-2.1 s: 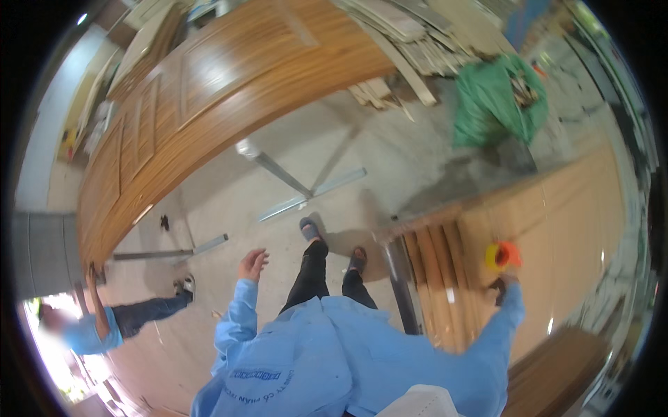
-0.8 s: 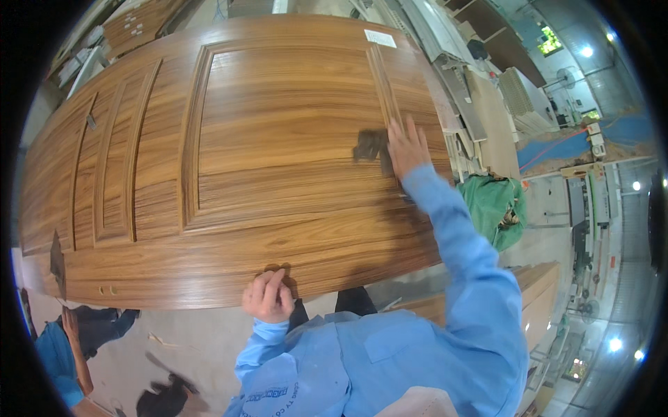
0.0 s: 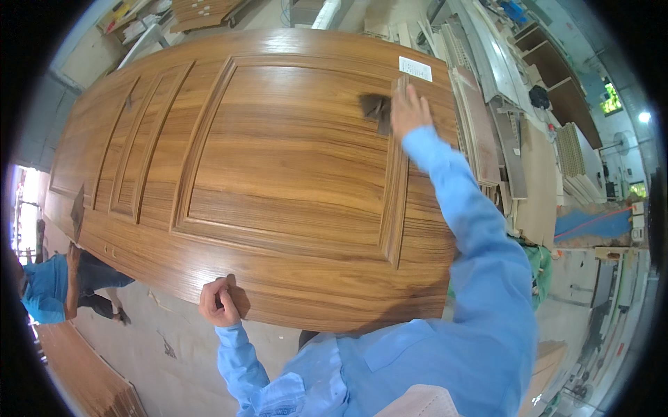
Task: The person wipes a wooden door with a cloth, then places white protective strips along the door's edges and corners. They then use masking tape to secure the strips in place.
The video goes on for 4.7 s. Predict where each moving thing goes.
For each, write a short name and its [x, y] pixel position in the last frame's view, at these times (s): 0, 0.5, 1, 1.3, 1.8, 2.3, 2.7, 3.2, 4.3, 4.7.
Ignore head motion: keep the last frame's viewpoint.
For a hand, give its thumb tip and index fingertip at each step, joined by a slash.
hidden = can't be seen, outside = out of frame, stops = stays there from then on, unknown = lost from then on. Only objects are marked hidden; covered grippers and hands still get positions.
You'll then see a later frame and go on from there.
dark brown cloth: [377, 111] [376, 82] [255, 130] [269, 191] [327, 210] [396, 242] [410, 173] [408, 158] [426, 214] [393, 160]
left hand: [222, 289]/[224, 281] [222, 292]/[223, 281] [226, 289]/[226, 279] [230, 287]/[231, 279] [230, 286]/[229, 276] [222, 285]/[224, 274] [209, 273]/[211, 268] [332, 289]/[328, 274] [308, 307]/[296, 295] [302, 307]/[290, 298]
right hand: [397, 110]/[398, 94] [378, 89]/[388, 73] [262, 132]/[259, 113] [299, 179]/[280, 171] [353, 215]/[345, 194] [409, 277]/[407, 262] [419, 168]/[420, 147] [423, 160]/[418, 143] [418, 194]/[405, 167] [399, 151]/[385, 126]

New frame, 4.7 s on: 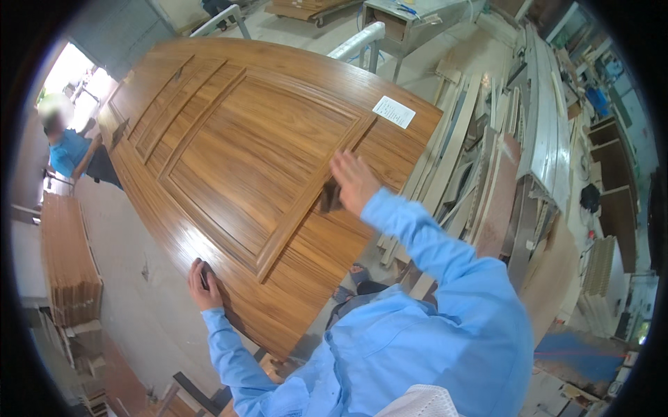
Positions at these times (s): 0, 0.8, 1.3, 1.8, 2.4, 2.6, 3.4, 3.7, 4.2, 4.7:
dark brown cloth: [331, 195] [405, 131] [423, 107] [422, 105] [423, 106] [423, 105] [423, 105] [423, 104] [424, 105] [423, 85]
left hand: [207, 273]/[202, 262] [211, 303]/[201, 306] [204, 319]/[205, 318] [203, 316]/[204, 314] [201, 318]/[205, 318] [202, 319]/[204, 320] [203, 317]/[209, 316] stops
right hand: [343, 189]/[334, 161] [418, 136]/[428, 119] [430, 106]/[428, 105] [431, 106]/[428, 106] [433, 108]/[430, 107] [434, 107]/[431, 107] [434, 106]/[431, 107] [434, 106]/[431, 106] [434, 106]/[431, 106] [434, 85]/[432, 81]

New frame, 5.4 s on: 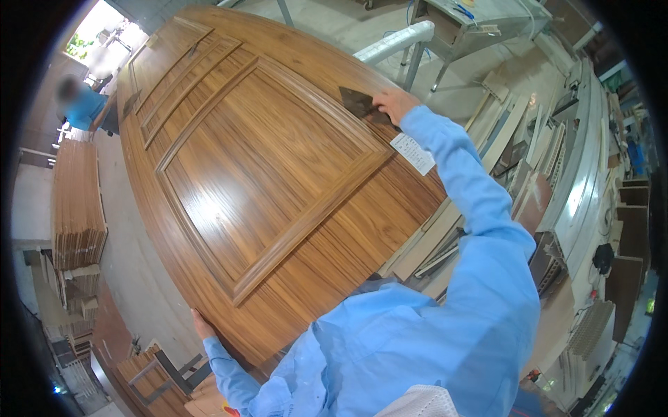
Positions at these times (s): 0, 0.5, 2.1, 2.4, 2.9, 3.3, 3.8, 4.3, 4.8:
dark brown cloth: [359, 103] [350, 76] [276, 58] [329, 51] [190, 208] [263, 373] [259, 386] outside outside
left hand: [190, 308]/[197, 304] [193, 307]/[202, 300] [207, 324]/[215, 319] [207, 313]/[215, 311] [209, 296]/[212, 291] [260, 356]/[250, 346] [263, 384]/[265, 382] [242, 391]/[233, 395] [254, 325]/[240, 317]
right hand: [379, 111]/[373, 107] [367, 86]/[360, 80] [308, 46]/[304, 45] [329, 45]/[329, 42] [204, 215]/[202, 213] [278, 373]/[272, 375] [240, 341]/[235, 339] [279, 290]/[277, 287] [297, 278]/[294, 273]

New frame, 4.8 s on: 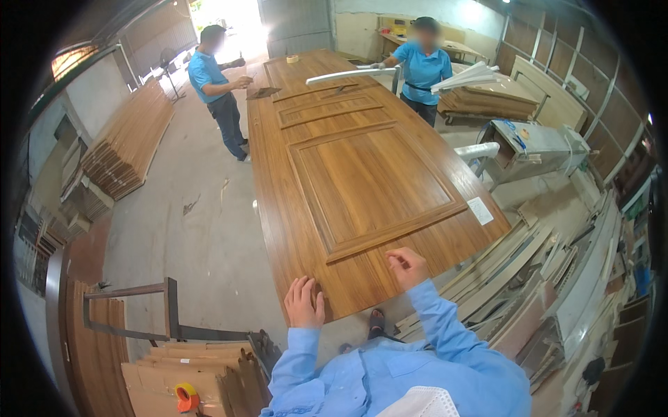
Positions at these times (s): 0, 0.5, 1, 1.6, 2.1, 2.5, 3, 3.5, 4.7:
small utility knife: [340, 89] [340, 89] [340, 89] [340, 89] [419, 121] [286, 268] outside outside hidden
left hand: [318, 295]/[312, 281] [305, 300]/[302, 287] [295, 311]/[291, 294] [295, 310]/[293, 294] [306, 297]/[302, 284] [283, 288]/[282, 281] outside outside [293, 283]/[285, 264]
right hand: [391, 258]/[390, 254] [415, 226]/[412, 222] [408, 217]/[406, 214] [418, 130]/[402, 143] [418, 120]/[415, 125] [289, 272]/[294, 275] [265, 311]/[263, 306] [278, 283]/[277, 279] [435, 271]/[434, 271]

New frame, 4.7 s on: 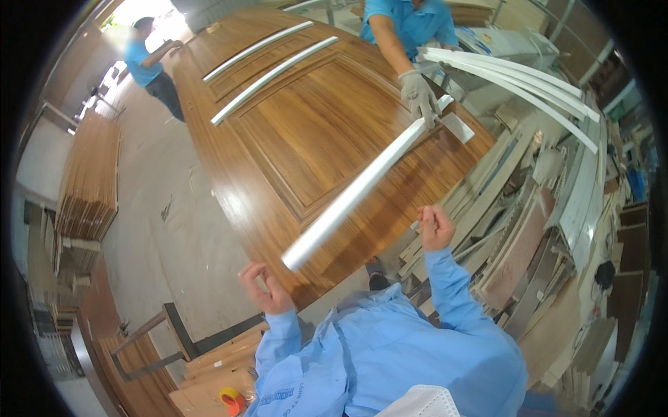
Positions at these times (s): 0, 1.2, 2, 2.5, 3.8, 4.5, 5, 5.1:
white protective strip: [365, 181] [388, 177] [385, 176] [381, 180] stops
left hand: [274, 269]/[258, 252] [304, 244]/[306, 226] [306, 248]/[303, 234] [296, 258]/[291, 244] [310, 253]/[298, 234] [301, 255]/[294, 241] stops
right hand: [422, 210]/[421, 209] [393, 179]/[400, 164] [470, 147]/[473, 140] [467, 150]/[471, 143] [461, 163]/[463, 156] [446, 136]/[450, 128] [448, 143]/[450, 133] [449, 144]/[451, 134]

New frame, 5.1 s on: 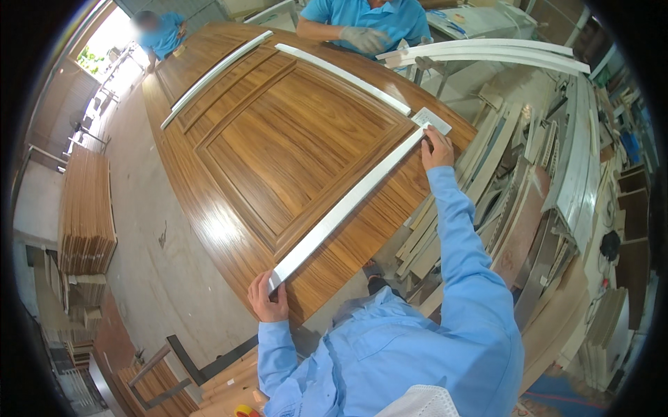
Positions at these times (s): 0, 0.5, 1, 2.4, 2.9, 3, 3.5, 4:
white protective strip: [355, 197] [355, 200] [351, 198] [351, 202] [343, 208] [344, 205] [342, 209] [340, 210]
white protective strip: hidden hidden [289, 63] [218, 201] stops
left hand: [281, 285]/[270, 272] [280, 287]/[270, 275] [282, 282]/[273, 270] [256, 225]/[236, 217] [283, 287]/[250, 259] [283, 285]/[252, 261] [285, 282]/[255, 261] [288, 281]/[256, 260]
right hand: [425, 142]/[426, 131] [425, 114]/[429, 113] [454, 111]/[454, 108] [391, 162]/[392, 155] [372, 194]/[372, 167] [374, 191]/[374, 165] [372, 194]/[375, 164] [376, 177]/[383, 160]

